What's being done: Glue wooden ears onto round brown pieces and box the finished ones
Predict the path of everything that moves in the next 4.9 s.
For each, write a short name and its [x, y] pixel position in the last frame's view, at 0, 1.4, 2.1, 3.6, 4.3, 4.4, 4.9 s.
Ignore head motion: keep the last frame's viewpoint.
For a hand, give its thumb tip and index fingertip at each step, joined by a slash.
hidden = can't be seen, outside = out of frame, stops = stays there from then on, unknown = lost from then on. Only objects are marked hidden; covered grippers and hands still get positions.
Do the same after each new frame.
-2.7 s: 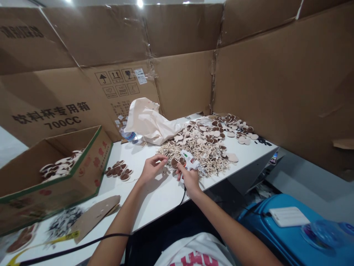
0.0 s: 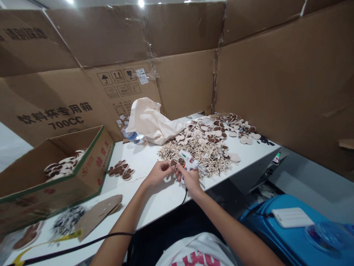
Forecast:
left hand: [177, 167]/[175, 174] [174, 165]/[172, 172] [175, 164]/[171, 171] [168, 158]/[170, 161] [167, 157]/[167, 162] [169, 158]/[169, 167] [172, 160]/[169, 170]

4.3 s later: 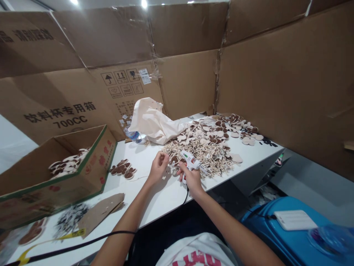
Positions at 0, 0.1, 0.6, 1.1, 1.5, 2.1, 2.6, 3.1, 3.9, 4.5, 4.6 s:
brown bunny-shaped piece: [177, 161] [177, 161] [177, 161] [177, 161] [176, 162] [170, 157] [63, 138] hidden hidden hidden hidden
brown bunny-shaped piece: hidden hidden hidden hidden hidden hidden hidden hidden [135, 160] [168, 156] [167, 156]
left hand: [169, 156]/[169, 161] [171, 158]/[171, 167] [174, 159]/[171, 169] [175, 159]/[171, 170] [168, 156]/[171, 169] [171, 160]/[167, 158] [74, 147]/[61, 148] [125, 173]/[130, 170] [139, 160]/[137, 155] [174, 159]/[171, 156] [173, 158]/[172, 154]

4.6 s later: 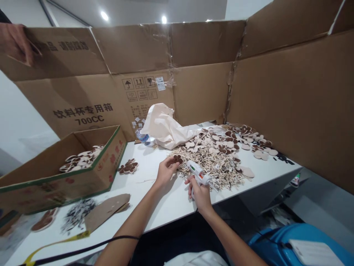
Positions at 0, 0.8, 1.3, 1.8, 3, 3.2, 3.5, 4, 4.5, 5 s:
white hot glue gun: [199, 174] [198, 175] [198, 175] [197, 175] [201, 173] [202, 173] [204, 173] [209, 173] stops
brown bunny-shaped piece: [176, 160] [180, 161] [181, 160] [180, 160] [176, 158] [176, 159] [181, 163] [194, 168] stops
small beige twine bow: hidden hidden hidden hidden hidden hidden hidden hidden [183, 171] [177, 163]
left hand: [182, 163]/[180, 159] [182, 164]/[180, 160] [182, 164]/[180, 160] [182, 164]/[180, 160] [178, 160]/[175, 158] [176, 160]/[174, 159] [181, 165]/[178, 164] [184, 169]/[184, 168] [184, 171]/[184, 172] [179, 163]/[178, 165]
right hand: [189, 176]/[187, 184] [188, 177]/[187, 188] [188, 178]/[188, 189] [189, 179]/[188, 189] [192, 176]/[189, 180] [193, 174]/[191, 179] [193, 172]/[192, 176] [195, 171]/[197, 176] stops

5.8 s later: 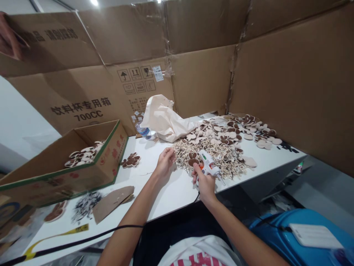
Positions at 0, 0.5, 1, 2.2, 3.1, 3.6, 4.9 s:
white hot glue gun: [209, 164] [209, 163] [208, 163] [208, 164] [207, 163] [206, 163] [192, 165]
brown bunny-shaped piece: [194, 160] [194, 160] [193, 160] [194, 160] [193, 160] [191, 160] [180, 170]
small beige twine bow: [173, 151] [174, 150] [177, 153] [179, 154] [183, 156] [183, 156] [170, 150]
left hand: [175, 149]/[172, 153] [178, 151]/[175, 153] [179, 152]/[176, 154] [182, 156]/[181, 152] [184, 158]/[182, 155] [184, 158]/[181, 155] [171, 150]/[171, 150]
right hand: [194, 163]/[197, 167] [195, 163]/[197, 167] [195, 162]/[197, 167] [195, 162]/[197, 167] [194, 162]/[196, 166] [192, 163]/[194, 166] [183, 170]/[187, 173]

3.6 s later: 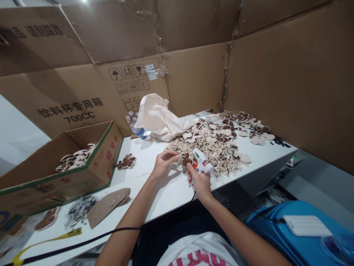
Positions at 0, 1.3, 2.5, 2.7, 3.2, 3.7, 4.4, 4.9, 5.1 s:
white hot glue gun: [202, 162] [189, 165] [201, 161] stops
brown bunny-shaped piece: [187, 160] [177, 170] [177, 173] stops
small beige twine bow: [179, 155] [165, 150] [185, 164] [186, 164] [186, 165] [163, 154] [164, 149] [187, 165] [183, 159]
left hand: [179, 157]/[177, 155] [167, 150]/[166, 150] [186, 164]/[188, 163] [186, 163]/[188, 164] [187, 164]/[187, 168] [158, 146]/[158, 154] [164, 148]/[162, 152] [188, 166]/[189, 164] [184, 160]/[183, 161]
right hand: [189, 162]/[190, 165] [179, 170]/[183, 172] [188, 161]/[190, 167] [188, 162]/[189, 166] [189, 162]/[190, 166] stops

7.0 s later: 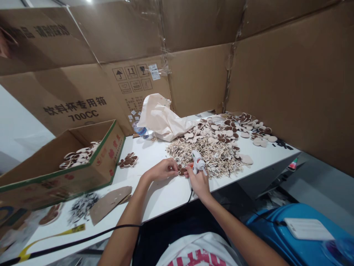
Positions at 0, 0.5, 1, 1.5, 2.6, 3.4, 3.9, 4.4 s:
brown bunny-shaped piece: [182, 171] [183, 169] [184, 166] [186, 164] [186, 164] [186, 164] [186, 165] [182, 164]
small beige twine bow: [179, 171] [179, 169] [182, 167] [183, 164] stops
left hand: [180, 173]/[178, 175] [180, 171]/[178, 173] [181, 168]/[180, 169] [182, 164]/[180, 164] [185, 165]/[180, 162] [185, 164]/[180, 162] [183, 162]/[180, 159] [185, 164]/[182, 168]

